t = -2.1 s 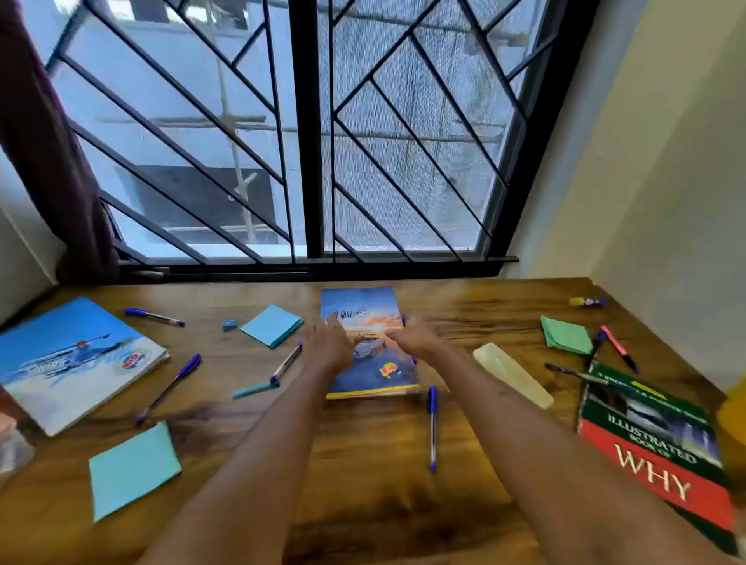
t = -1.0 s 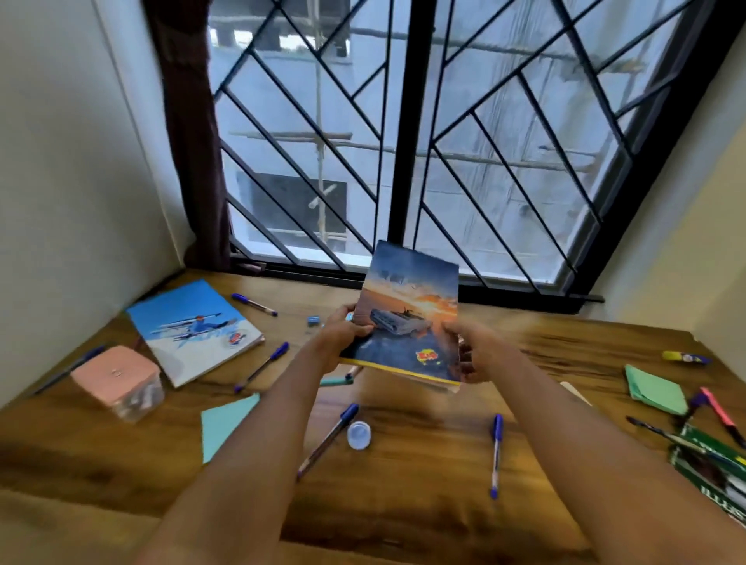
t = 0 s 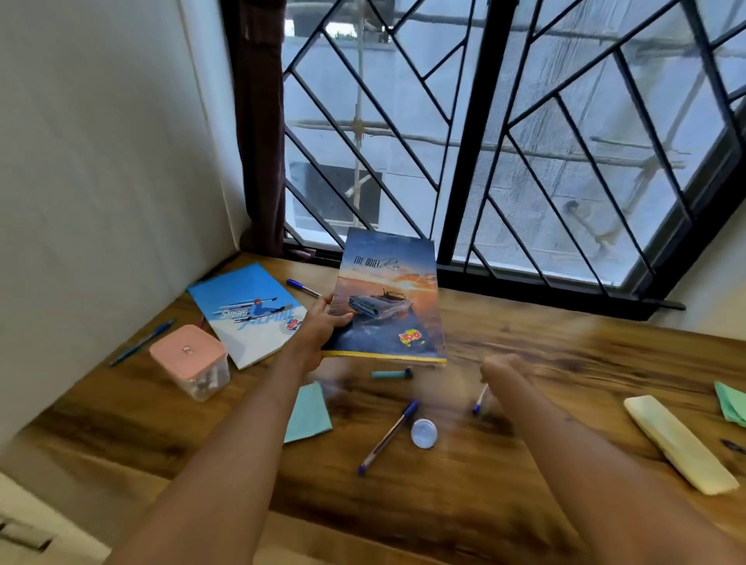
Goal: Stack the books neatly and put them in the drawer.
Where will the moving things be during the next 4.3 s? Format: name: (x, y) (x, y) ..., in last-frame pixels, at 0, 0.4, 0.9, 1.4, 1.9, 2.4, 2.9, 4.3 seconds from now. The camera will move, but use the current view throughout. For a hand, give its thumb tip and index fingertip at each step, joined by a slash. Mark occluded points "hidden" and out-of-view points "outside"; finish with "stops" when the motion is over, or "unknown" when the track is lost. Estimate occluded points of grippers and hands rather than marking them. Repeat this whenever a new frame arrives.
notebook with sunset car cover: (386, 297) (267, 225) (215, 236) (224, 231) (265, 227) (379, 248) (457, 228) outside
blue and white Alpine notebook: (248, 311) (248, 311) (239, 319) (243, 314) (373, 234) (437, 229) (525, 249) outside
slim blue ballpoint pen: (480, 398) (456, 371) stops
left hand: (353, 319)/(346, 299) (240, 275)/(229, 244) (185, 258)/(183, 241) (195, 254)/(193, 236) (227, 238)/(232, 225) (383, 229)/(391, 228) (482, 261)/(469, 241) (671, 472)/(661, 445)
right hand: (480, 367)/(477, 371) (303, 309)/(317, 312) (255, 331)/(309, 307) (276, 315)/(291, 308) (409, 271)/(412, 267) (486, 278)/(489, 271) (563, 303)/(568, 300) outside

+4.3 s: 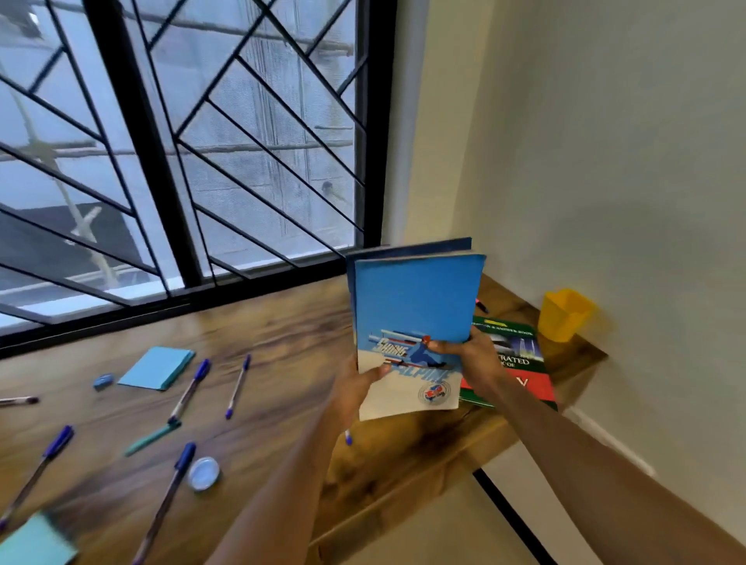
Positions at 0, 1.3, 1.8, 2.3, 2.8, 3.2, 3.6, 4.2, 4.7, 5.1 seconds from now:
notebook with sunset car cover: (408, 248) (358, 294) (356, 286) (350, 262) hidden hidden hidden hidden hidden hidden
blue and white Alpine notebook: (413, 340) (409, 323) (412, 323) (375, 311) (350, 247) (435, 253) (430, 273) (383, 299) (385, 308) (384, 309)
green and red Illustrated Book of Why: (513, 363) (514, 357) (551, 313) (444, 287) (412, 294) (440, 341) (435, 356) (426, 356) (424, 369) (424, 369)
left hand: (391, 373)/(385, 356) (390, 334)/(385, 322) (393, 332)/(384, 322) (375, 293)/(379, 299) (389, 293)/(376, 286) (417, 362)/(408, 341) (424, 384)/(410, 366) (414, 364)/(398, 360) (414, 376)/(395, 378) (412, 370)/(394, 380)
right hand: (426, 349)/(431, 328) (533, 372)/(548, 373) (566, 328)/(579, 333) (489, 306)/(491, 300) (454, 313)/(455, 306) (463, 360)/(461, 337) (456, 375)/(460, 356) (442, 351)/(450, 340) (438, 365)/(449, 354) (446, 362)/(454, 353)

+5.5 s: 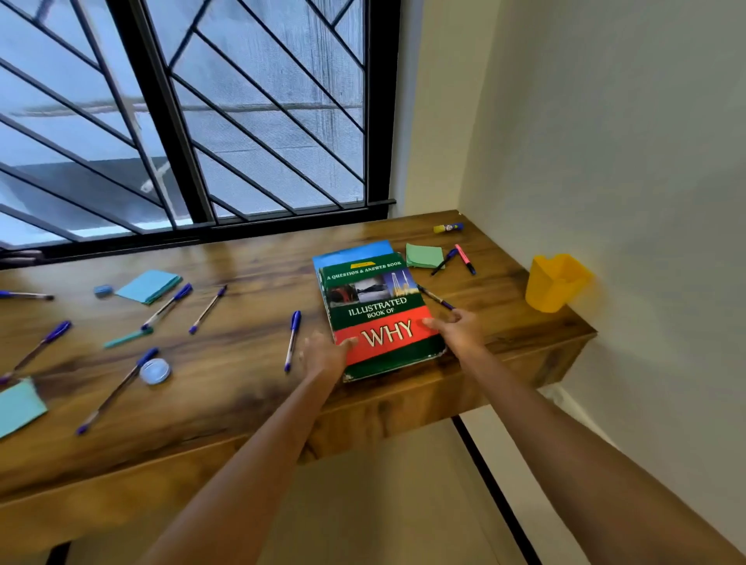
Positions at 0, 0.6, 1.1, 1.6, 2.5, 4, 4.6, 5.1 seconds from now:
blue and white Alpine notebook: (352, 254) (357, 259) (357, 259) (357, 259) (357, 259) (358, 258) (352, 249) (341, 343)
green and red Illustrated Book of Why: (380, 316) (381, 316) (381, 316) (381, 316) (381, 316) (383, 316) (381, 325) (392, 451)
wooden desk drawer: (425, 398) (425, 398) (426, 403) (433, 435) (470, 486) (468, 497) stops
left hand: (355, 334)/(331, 342) (348, 426)/(333, 407) (331, 418)/(318, 404) (354, 443)/(328, 420) outside (341, 332)/(342, 334) (338, 360)/(333, 344) (333, 521)/(336, 481)
right hand: (424, 319)/(450, 312) (458, 390)/(437, 402) (454, 402)/(424, 395) (475, 448)/(444, 450) outside/(467, 560) (408, 305)/(411, 314) (420, 317)/(417, 313) (443, 430)/(432, 420)

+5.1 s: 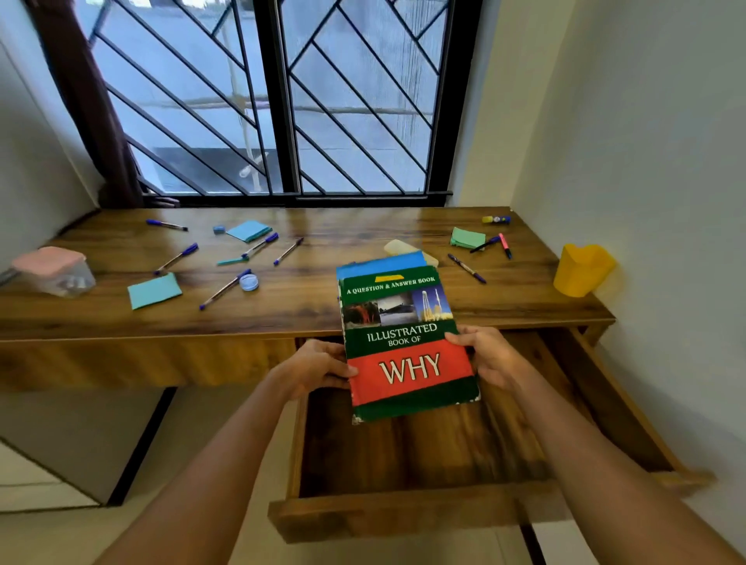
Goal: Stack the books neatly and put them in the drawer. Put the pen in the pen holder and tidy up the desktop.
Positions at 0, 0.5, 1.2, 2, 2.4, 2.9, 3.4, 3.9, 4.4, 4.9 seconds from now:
blue and white Alpine notebook: (381, 266) (412, 456) (375, 339) (361, 352) (359, 355) hidden hidden hidden hidden hidden
green and red Illustrated Book of Why: (404, 341) (407, 402) (387, 404) (367, 421) (366, 419) (366, 419) hidden hidden hidden hidden
wooden desk drawer: (472, 437) (472, 437) (472, 437) (472, 437) (478, 423) (461, 396) (446, 365) (441, 361) (446, 361) (457, 371)
left hand: (356, 374)/(362, 356) (334, 413)/(341, 410) (331, 430)/(338, 418) (378, 453)/(372, 412) (376, 525)/(414, 431) (381, 428)/(390, 347) (368, 346)/(374, 310) (377, 325)/(374, 324) (375, 330)/(374, 322) (536, 267)/(531, 249)
right hand: (445, 340)/(440, 335) (454, 399)/(448, 408) (426, 403)/(430, 400) (405, 444)/(414, 430) (454, 493)/(438, 438) (419, 429)/(422, 343) (423, 354)/(421, 315) (426, 338)/(423, 331) (416, 340)/(416, 331) (537, 262)/(549, 253)

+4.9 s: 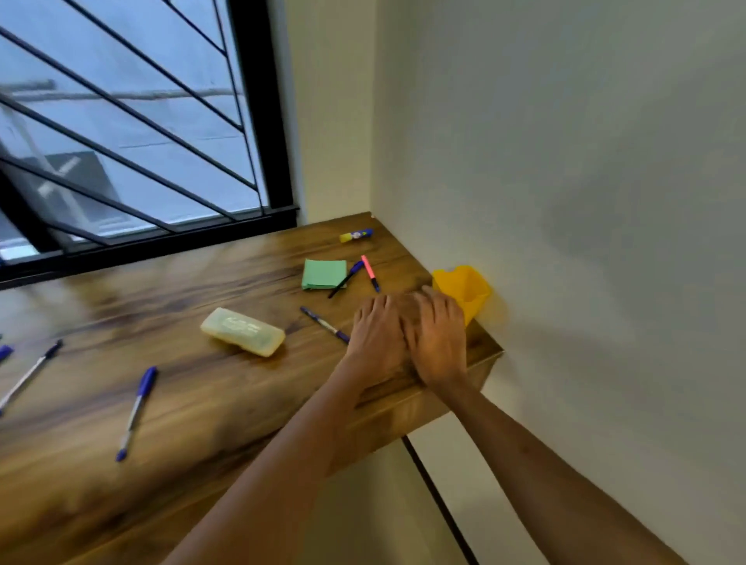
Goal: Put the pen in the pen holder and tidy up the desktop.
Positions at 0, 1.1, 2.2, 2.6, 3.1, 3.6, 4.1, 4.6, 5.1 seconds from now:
yellow pen holder: (466, 291) (237, 291) (38, 364) stops
slim blue ballpoint pen: (30, 375) (30, 375) (30, 375) (48, 362) outside (19, 331) (32, 334) (44, 337) (44, 337)
blue-capped ballpoint pen: (136, 412) (136, 412) (136, 412) (144, 414) (91, 293) (53, 326) (56, 334) (58, 341) (58, 341)
left hand: (408, 324)/(398, 297) (245, 313)/(201, 273) (7, 375)/outside (30, 377)/(32, 368) outside (24, 323)/(28, 337) outside outside outside
right hand: (409, 316)/(420, 297) (281, 289)/(290, 274) (144, 359)/(168, 343) (151, 357)/(161, 353) (113, 267)/(127, 250) (68, 301)/(66, 288) outside outside outside

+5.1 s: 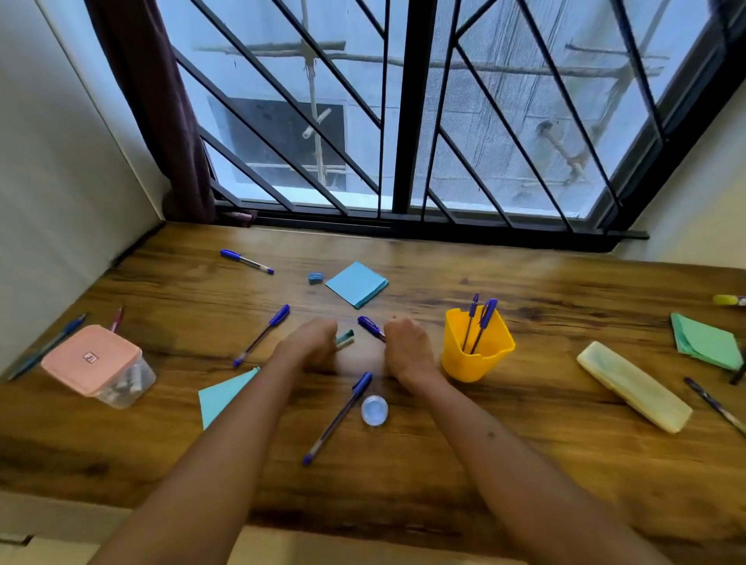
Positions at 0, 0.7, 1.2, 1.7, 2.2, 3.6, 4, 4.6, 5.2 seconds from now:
teal marker: (344, 339) (465, 294) (457, 325) hidden hidden hidden hidden hidden hidden
blue-capped ballpoint pen: (375, 331) (498, 273) (478, 319) hidden hidden hidden hidden hidden hidden
blue-capped ballpoint pen: (261, 335) (261, 335) (261, 335) (261, 335) (269, 328) (455, 313) (454, 310) hidden hidden
blue-capped ballpoint pen: (338, 418) (338, 418) (338, 418) (338, 418) (327, 430) (476, 327) hidden hidden hidden
left hand: (335, 344)/(336, 340) (466, 299)/(463, 296) (463, 315)/(458, 309) (321, 325)/(316, 325) (262, 334)/(261, 329) (455, 299)/(440, 289) (284, 277)/(281, 277) (147, 301)/(136, 299) (148, 293)/(150, 293)
right hand: (392, 331)/(388, 326) (493, 286)/(510, 261) (499, 317)/(502, 309) (348, 381)/(354, 371) (340, 382)/(340, 375) (501, 282)/(521, 266) (324, 269)/(325, 257) (238, 269)/(235, 246) (255, 269)/(252, 255)

